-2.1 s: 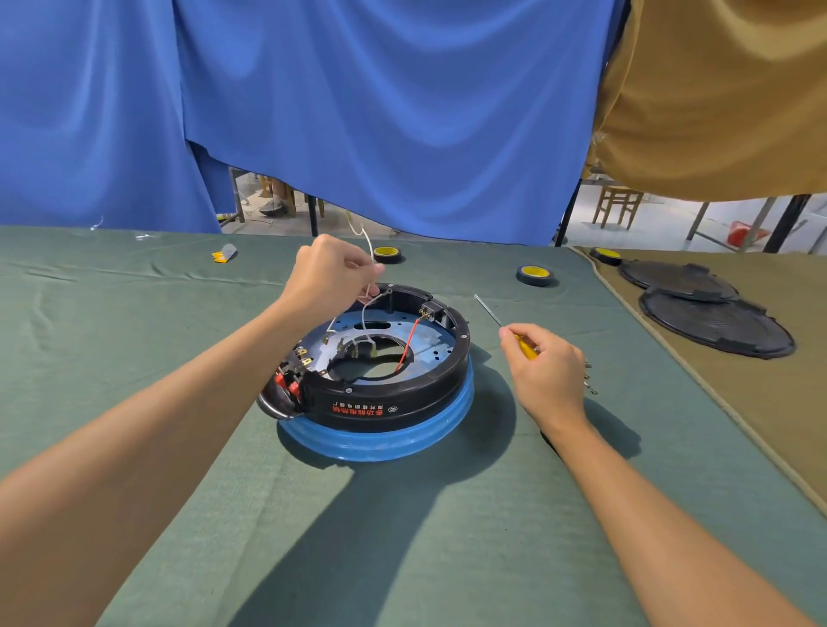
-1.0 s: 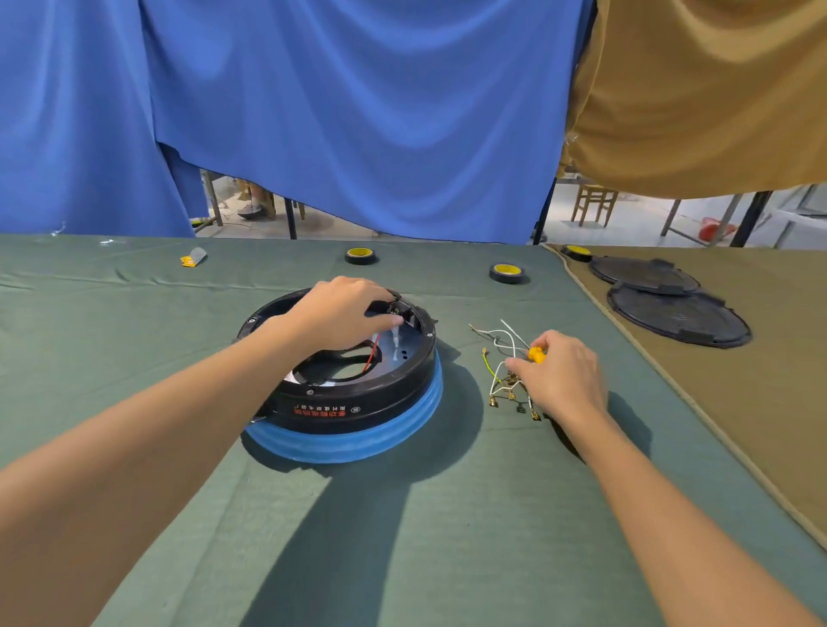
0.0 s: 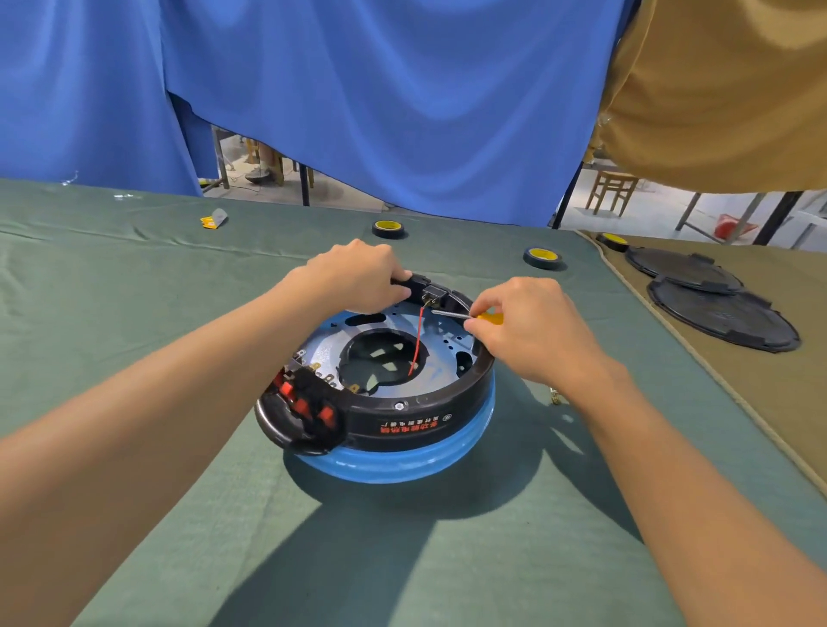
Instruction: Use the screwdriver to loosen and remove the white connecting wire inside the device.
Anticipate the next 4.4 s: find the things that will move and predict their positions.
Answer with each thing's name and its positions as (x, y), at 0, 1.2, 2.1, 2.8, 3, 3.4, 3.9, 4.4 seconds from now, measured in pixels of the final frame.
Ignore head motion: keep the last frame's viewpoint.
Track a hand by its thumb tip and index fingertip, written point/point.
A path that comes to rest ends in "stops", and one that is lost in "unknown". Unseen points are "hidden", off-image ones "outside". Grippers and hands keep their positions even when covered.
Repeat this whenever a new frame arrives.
yellow-handled screwdriver: (479, 317) (480, 309) (477, 307) (449, 313) (447, 311) (438, 306) (444, 313) (466, 319)
left hand: (409, 285)/(411, 274) (394, 284)/(442, 274) (394, 289)/(441, 274) stops
right hand: (467, 313)/(467, 319) (472, 302)/(464, 307) (473, 300)/(461, 304) (453, 312)/(457, 315) (452, 312)/(455, 312) (454, 316)/(454, 313) (453, 316)/(465, 334) (465, 314)/(487, 346)

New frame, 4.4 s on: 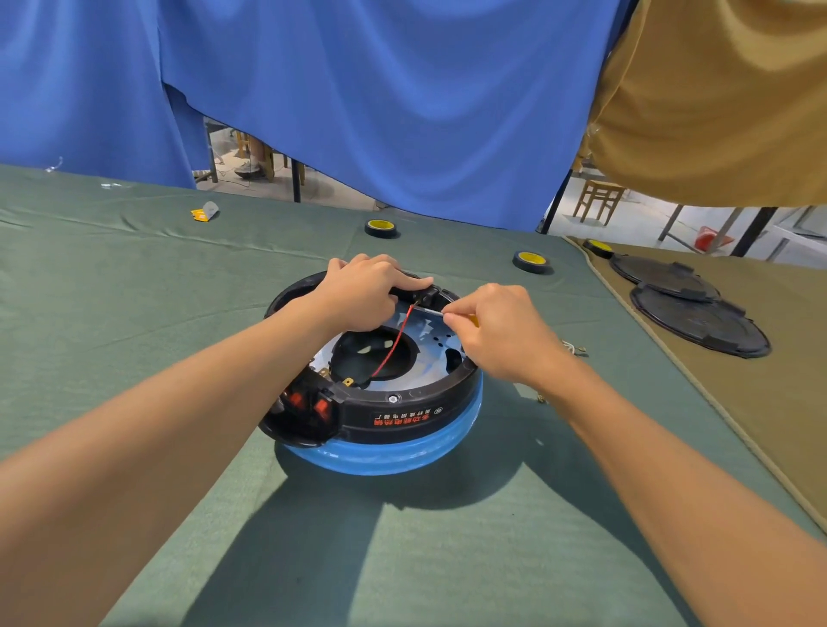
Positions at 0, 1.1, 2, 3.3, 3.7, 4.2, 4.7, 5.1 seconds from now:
yellow-handled screwdriver: (457, 317) (432, 322) (467, 310) (506, 330) (503, 335) (525, 317) (559, 268) (575, 312)
red connecting wire: (395, 343) (395, 343) (395, 343) (395, 343) (407, 359) (414, 324) (528, 303) (555, 318)
left hand: (385, 287)/(433, 272) (381, 286)/(433, 270) (379, 288)/(434, 274) (407, 282)/(395, 291) (407, 340)/(376, 363) (415, 273)/(400, 298) (510, 252)/(502, 274) (517, 291)/(483, 296)
right hand: (456, 311)/(477, 343) (440, 316)/(466, 346) (459, 309)/(455, 275) (500, 325)/(499, 336) (496, 329)/(498, 337) (515, 311)/(513, 320) (525, 265)/(549, 260) (539, 325)/(568, 309)

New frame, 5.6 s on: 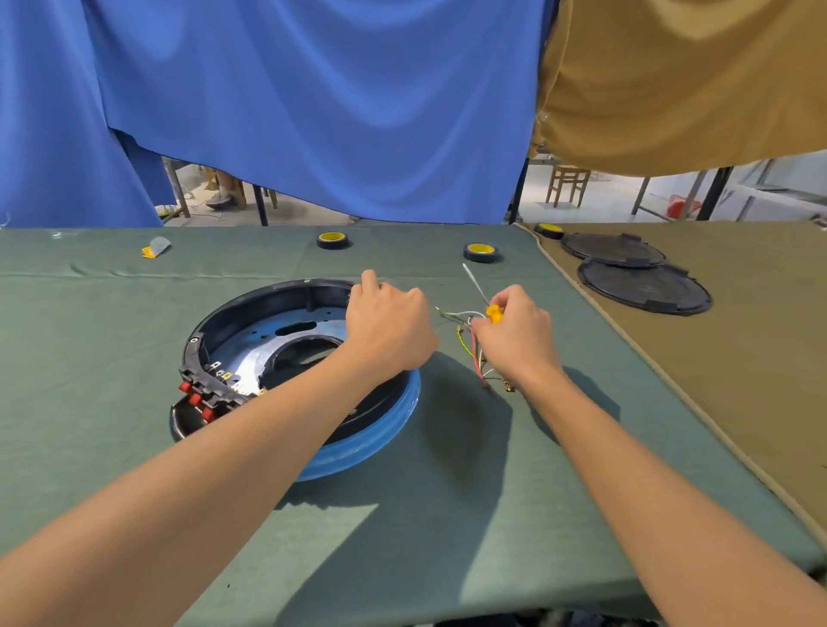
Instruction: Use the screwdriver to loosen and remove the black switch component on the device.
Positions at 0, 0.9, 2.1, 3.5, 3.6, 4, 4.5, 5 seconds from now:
yellow-handled screwdriver: (491, 308) (400, 301) (397, 358) (388, 355) (388, 356) (386, 347) (389, 346) (394, 328)
round black and blue appliance: (300, 378) (255, 355) (284, 331) stops
black switch component: (341, 310) (341, 310) (341, 310) (341, 310) (341, 310) (332, 311) (333, 304) (339, 292)
left hand: (417, 317)/(400, 322) (366, 326)/(325, 322) (363, 342)/(347, 319) (363, 343)/(336, 322) (362, 342)/(331, 319) (362, 343)/(327, 322) (363, 321)/(341, 299) (351, 304)/(346, 306)
right hand: (480, 315)/(489, 307) (371, 315)/(391, 317) (399, 368)/(382, 358) (386, 363)/(386, 366) (387, 363)/(387, 364) (382, 355)/(383, 357) (386, 355)/(385, 356) (387, 335)/(387, 332)

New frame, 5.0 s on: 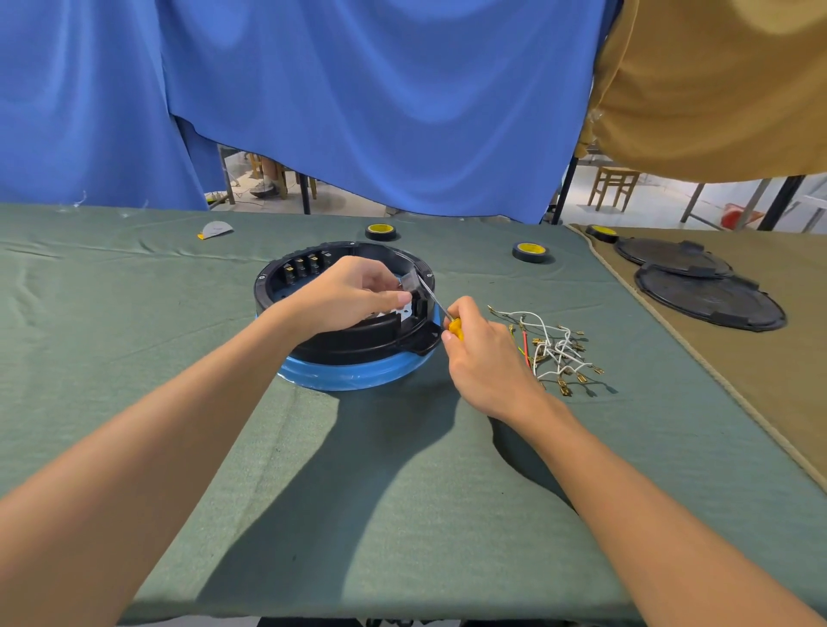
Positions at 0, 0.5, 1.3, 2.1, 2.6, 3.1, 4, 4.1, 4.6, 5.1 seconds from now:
yellow-handled screwdriver: (454, 322) (485, 308) (563, 295) (530, 319) (480, 293) (431, 295) (466, 288) (434, 289) (374, 311) (360, 323)
round black and blue appliance: (346, 318) (346, 318) (346, 318) (347, 316) (346, 318) (350, 324) (382, 339) (387, 347) (396, 369) (397, 368)
black switch component: (408, 281) (445, 267) (508, 311) (510, 354) (507, 353) (505, 351) hidden hidden hidden hidden
left hand: (411, 294)/(404, 297) (432, 262)/(432, 263) (503, 300)/(509, 299) (428, 298)/(425, 275) (373, 281)/(340, 312) (346, 290)/(358, 284) (315, 286)/(328, 288) (316, 288)/(327, 275) (308, 280)/(337, 284) (309, 287)/(334, 279)
right hand: (445, 328)/(446, 325) (475, 313)/(477, 313) (519, 304)/(528, 301) (508, 338)/(517, 338) (448, 292)/(466, 320) (387, 288)/(426, 299) (440, 282)/(454, 301) (417, 280)/(423, 303) (369, 303)/(375, 328) (362, 316)/(348, 319)

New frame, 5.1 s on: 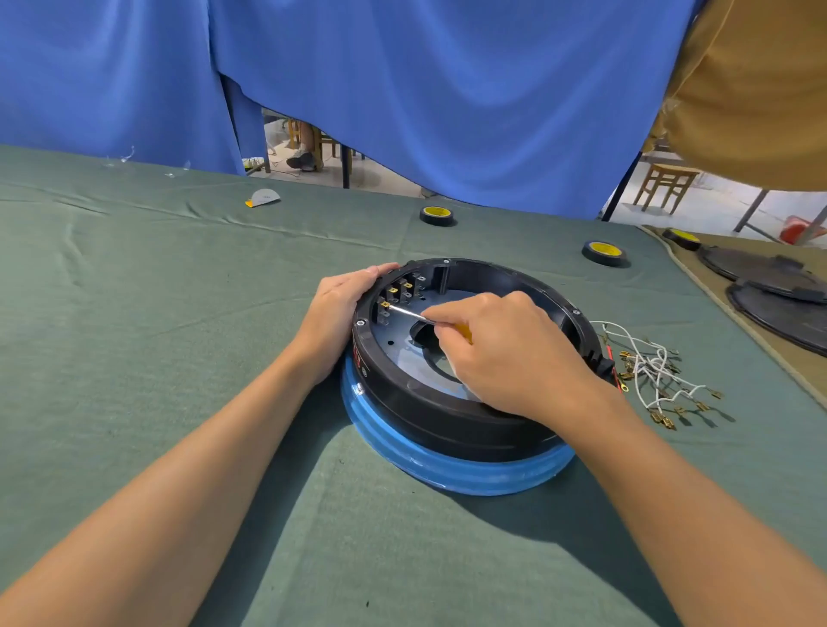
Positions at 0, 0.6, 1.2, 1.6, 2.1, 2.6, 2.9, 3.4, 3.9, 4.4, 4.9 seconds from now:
yellow-handled screwdriver: (439, 323) (416, 314) (418, 321) (410, 319) (408, 313) (404, 311) (507, 297) (590, 278) (572, 283) (474, 400) (468, 396)
round black and blue appliance: (468, 376) (466, 376) (467, 375) (466, 373) (468, 374) (466, 373) (465, 377) (459, 349) (470, 331) (474, 325) (483, 326)
left hand: (375, 273)/(403, 266) (374, 276)/(402, 266) (373, 278)/(400, 271) (373, 277)/(401, 271) (376, 277)/(409, 275) (373, 277)/(406, 276) (373, 282)/(405, 279) (344, 291)/(365, 320) (369, 299)/(392, 320) (406, 274)/(422, 294) (420, 282)/(436, 286)
right hand: (445, 316)/(423, 317) (434, 314)/(432, 337) (435, 318)/(407, 315) (432, 319)/(400, 313) (430, 314)/(405, 312) (428, 312)/(400, 305) (522, 301)/(507, 308) (604, 272)/(580, 290) (574, 274)/(564, 291) (454, 397)/(469, 409) (462, 400)/(460, 403)

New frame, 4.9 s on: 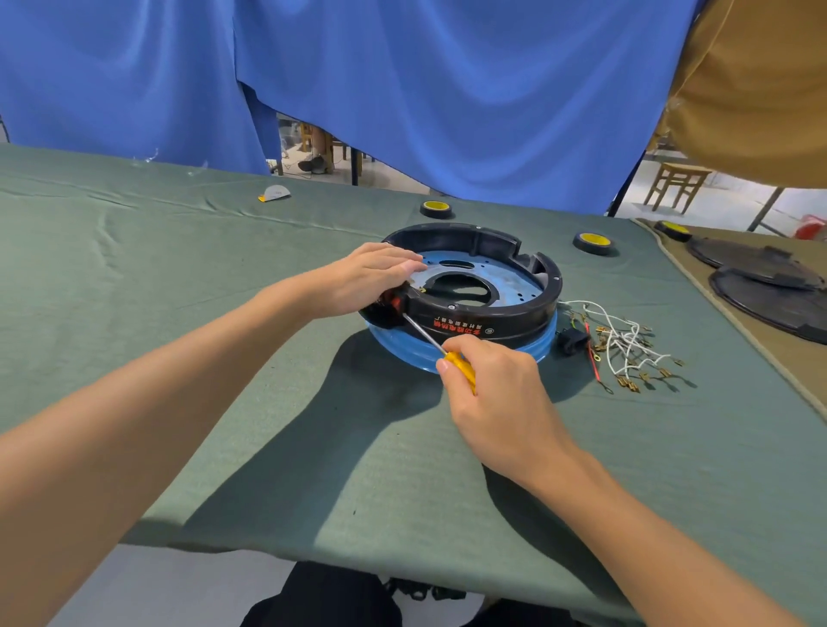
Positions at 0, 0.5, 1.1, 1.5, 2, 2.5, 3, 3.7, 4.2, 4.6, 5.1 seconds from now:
yellow-handled screwdriver: (447, 354) (433, 347) (455, 345) (457, 337) (456, 346) (454, 342) (455, 342) (461, 349) (464, 345) (455, 345) (435, 341)
right hand: (441, 356)/(441, 361) (446, 385)/(441, 381) (454, 346)/(475, 376) (461, 339)/(470, 367) (456, 342)/(465, 370) (456, 342)/(473, 374) (453, 340)/(465, 368) (458, 343)/(447, 359) (461, 339)/(448, 354) (453, 341)/(437, 347) (439, 339)/(425, 350)

